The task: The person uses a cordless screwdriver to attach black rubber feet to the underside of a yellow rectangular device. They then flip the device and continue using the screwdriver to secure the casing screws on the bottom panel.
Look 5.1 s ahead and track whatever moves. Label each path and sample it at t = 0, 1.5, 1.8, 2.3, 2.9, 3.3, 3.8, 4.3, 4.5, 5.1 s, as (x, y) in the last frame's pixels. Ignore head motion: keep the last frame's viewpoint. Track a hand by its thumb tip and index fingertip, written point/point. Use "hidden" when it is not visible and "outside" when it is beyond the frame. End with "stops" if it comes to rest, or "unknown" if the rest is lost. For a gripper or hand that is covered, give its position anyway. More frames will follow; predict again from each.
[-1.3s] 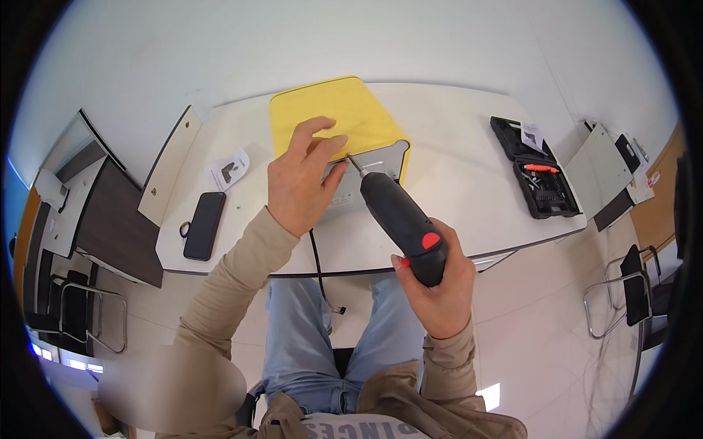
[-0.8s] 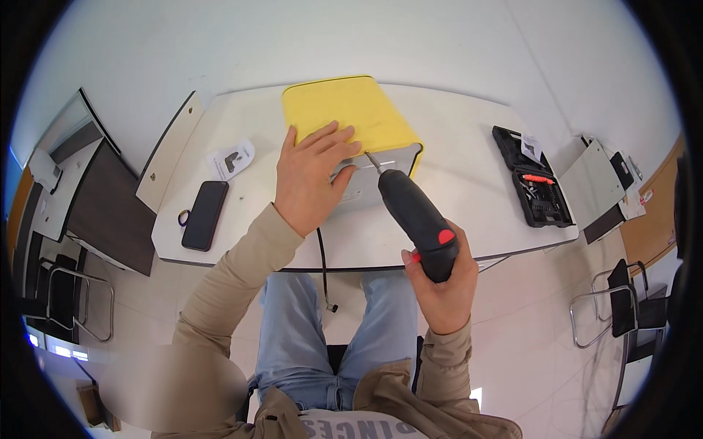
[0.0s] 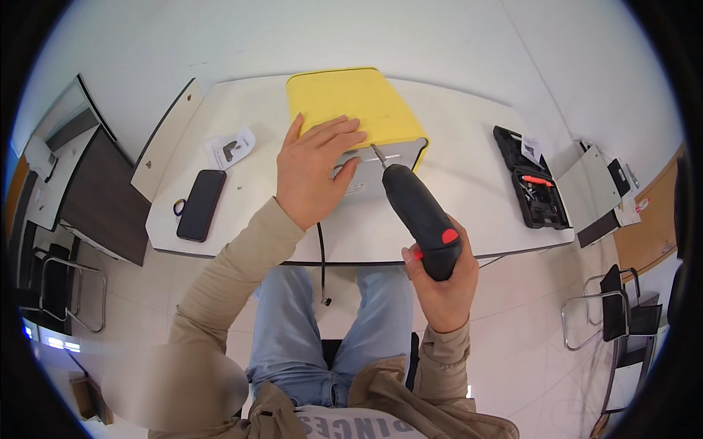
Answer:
black and red cordless screwdriver: (423, 217) (428, 221) (428, 221) (443, 214) (433, 214) (438, 212) (439, 212) (434, 217) stops
left hand: (353, 159)/(360, 139) (341, 81)/(318, 79) (343, 82)/(319, 80) (343, 82)/(319, 81) (349, 93)/(320, 83) (351, 95)/(321, 76) (352, 95)/(323, 78) (348, 93)/(320, 76) (349, 92)/(321, 77) (348, 89)/(323, 84)
right hand: (409, 253)/(434, 217) (413, 259)/(440, 221) (413, 258)/(441, 220) (426, 255)/(452, 216) (427, 253)/(453, 204) (434, 251)/(456, 205) (435, 251)/(455, 206) (426, 255)/(448, 213) (424, 256)/(448, 215) (419, 257)/(449, 218)

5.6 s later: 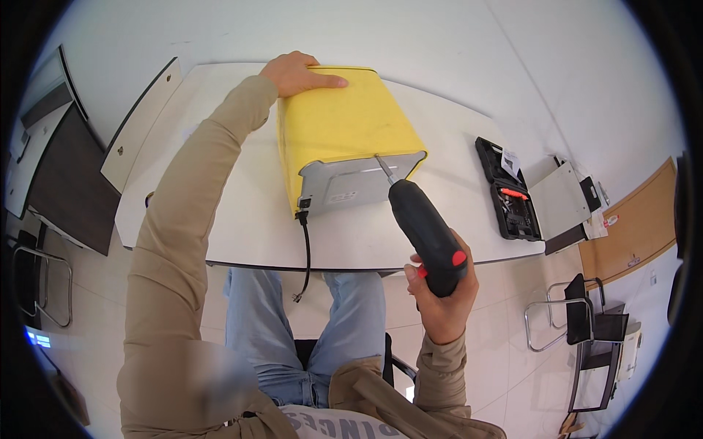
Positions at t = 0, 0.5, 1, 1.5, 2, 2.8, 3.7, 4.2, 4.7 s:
black and red cordless screwdriver: (428, 233) (427, 234) (428, 234) (429, 234) (426, 241) (415, 271) (394, 289) (407, 288) (417, 289)
left hand: (343, 87)/(314, 77) (344, 88)/(315, 78) (345, 88)/(314, 71) (347, 88)/(315, 75) (332, 70)/(303, 65) (371, 245)/(379, 224) (364, 246)/(368, 249) (367, 243)/(369, 238) (365, 159)/(373, 154)
right hand: (408, 269)/(439, 230) (407, 269)/(439, 232) (410, 269)/(439, 231) (407, 270)/(438, 233) (399, 275)/(426, 241) (415, 305)/(392, 272) (394, 321)/(380, 288) (406, 320)/(393, 286) (415, 318)/(401, 294)

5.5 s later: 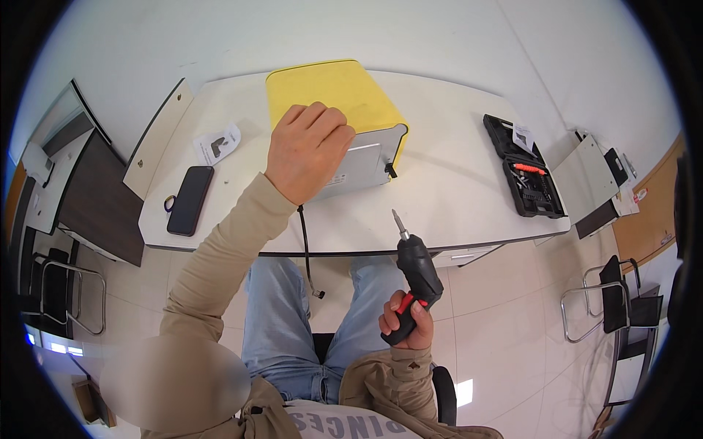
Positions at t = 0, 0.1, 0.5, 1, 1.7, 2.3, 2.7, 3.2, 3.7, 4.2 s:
black and red cordless screwdriver: (420, 274) (419, 274) (429, 269) (439, 268) (492, 189) (482, 184) (484, 187) (482, 187) (480, 189) (474, 189)
left hand: (345, 138)/(347, 135) (344, 139)/(346, 135) (343, 141)/(346, 137) (261, 153)/(247, 128) (226, 205)/(224, 196) (225, 147)/(229, 144) (228, 146)/(233, 145) (227, 145)/(229, 143) (210, 140)/(209, 135) (223, 191)/(224, 187)
right hand: (418, 304)/(405, 278) (417, 303)/(405, 279) (426, 299)/(413, 282) (437, 297)/(425, 283) (492, 203)/(483, 191) (488, 200)/(475, 185) (488, 202)/(475, 187) (485, 201)/(475, 186) (480, 202)/(471, 188) (471, 201)/(465, 197)

